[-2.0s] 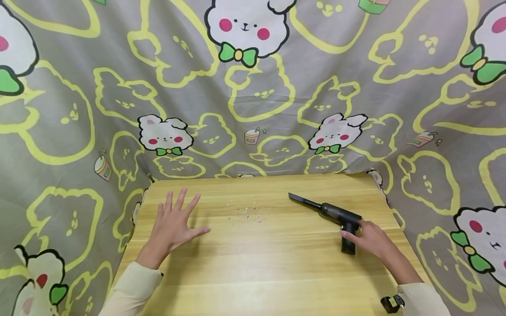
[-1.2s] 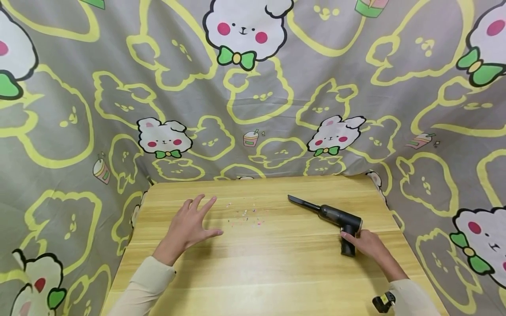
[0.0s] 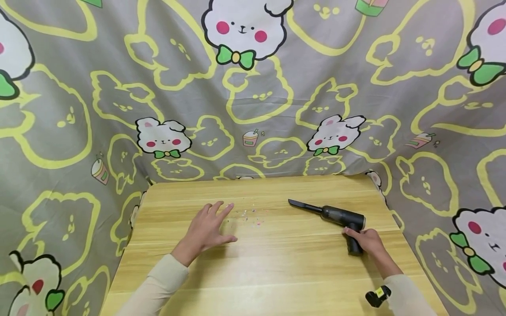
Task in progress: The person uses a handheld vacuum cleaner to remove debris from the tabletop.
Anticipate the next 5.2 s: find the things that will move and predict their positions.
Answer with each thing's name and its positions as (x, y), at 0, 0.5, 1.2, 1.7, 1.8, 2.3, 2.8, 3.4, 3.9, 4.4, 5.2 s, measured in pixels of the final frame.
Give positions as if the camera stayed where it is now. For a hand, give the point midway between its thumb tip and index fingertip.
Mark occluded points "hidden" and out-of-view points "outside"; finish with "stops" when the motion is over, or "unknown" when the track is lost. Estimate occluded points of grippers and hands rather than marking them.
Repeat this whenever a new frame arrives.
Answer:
black handheld vacuum cleaner: (342, 217) (342, 216) (344, 217) (341, 218) (340, 218) (340, 219) (334, 222) (329, 224) (327, 228) (326, 235) (324, 239)
left hand: (235, 223) (246, 226) (257, 226) unknown
right hand: (356, 237) (354, 233) (349, 236) (344, 236) (343, 236) (343, 234) (337, 240) (332, 241) (331, 245) (328, 253) (325, 259)

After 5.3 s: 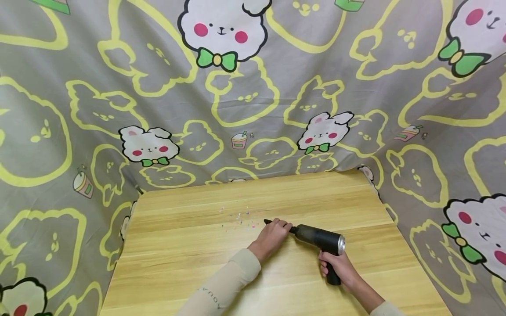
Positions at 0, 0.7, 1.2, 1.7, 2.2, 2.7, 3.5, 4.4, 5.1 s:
black handheld vacuum cleaner: (319, 238) (313, 237) (309, 235) (307, 234) (308, 234) (305, 231) (297, 231) (292, 226) (288, 223)
left hand: (289, 228) (283, 227) (281, 225) (278, 224) (281, 223) (277, 221) (270, 222) (266, 217) (262, 212)
right hand: (320, 258) (315, 257) (311, 255) (308, 254) (310, 254) (307, 251) (300, 252) (293, 246) (290, 242)

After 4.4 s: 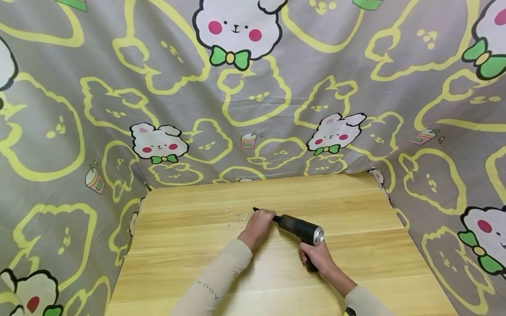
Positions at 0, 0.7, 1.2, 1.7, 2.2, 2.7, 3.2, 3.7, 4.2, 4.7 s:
black handheld vacuum cleaner: (300, 228) (296, 225) (295, 222) (295, 221) (292, 217) (289, 214) (286, 213) stops
left hand: (274, 218) (270, 213) (269, 210) (271, 209) (269, 206) (265, 208) (262, 204) stops
right hand: (301, 249) (298, 244) (295, 241) (296, 240) (293, 234) (290, 232) (287, 231) stops

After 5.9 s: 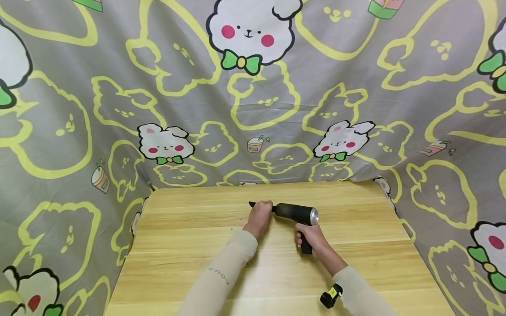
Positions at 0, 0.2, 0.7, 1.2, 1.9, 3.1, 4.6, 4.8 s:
black handheld vacuum cleaner: (294, 213) (298, 215) (310, 221) (320, 230) (326, 239) (318, 246) (306, 251) (305, 250)
left hand: (267, 210) (270, 211) (281, 218) (288, 225) (292, 233) (286, 239) (276, 240) (275, 239)
right hand: (297, 231) (301, 233) (313, 240) (323, 250) (329, 261) (322, 269) (307, 273) (305, 272)

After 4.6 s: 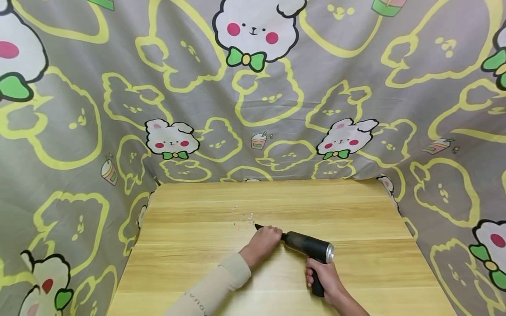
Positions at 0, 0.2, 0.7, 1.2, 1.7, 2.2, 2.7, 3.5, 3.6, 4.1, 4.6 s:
black handheld vacuum cleaner: (308, 246) (306, 246) (304, 243) (301, 239) (299, 235) (298, 233) (298, 235) (293, 226) (291, 225) (287, 222) (283, 217)
left hand: (278, 235) (277, 234) (275, 232) (273, 227) (272, 224) (270, 224) (268, 225) (263, 219) (262, 219) (259, 214) (257, 210)
right hand: (308, 267) (306, 267) (304, 264) (301, 260) (299, 256) (300, 254) (299, 255) (294, 245) (292, 245) (288, 240) (286, 237)

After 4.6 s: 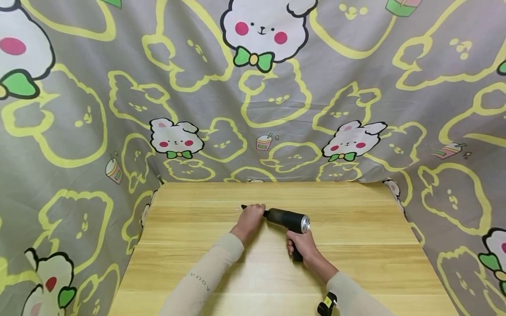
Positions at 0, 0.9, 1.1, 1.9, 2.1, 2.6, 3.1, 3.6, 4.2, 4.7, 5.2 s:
black handheld vacuum cleaner: (287, 219) (282, 217) (281, 217) (288, 221) (288, 223) (278, 212) (259, 196) (253, 194) (253, 193) (258, 191) (267, 193)
left hand: (261, 212) (255, 212) (254, 213) (259, 219) (258, 221) (254, 220) (243, 212) (240, 214) (241, 214) (246, 213) (253, 211)
right hand: (289, 240) (285, 236) (285, 236) (292, 241) (293, 242) (286, 229) (268, 207) (265, 206) (268, 203) (272, 201) (279, 203)

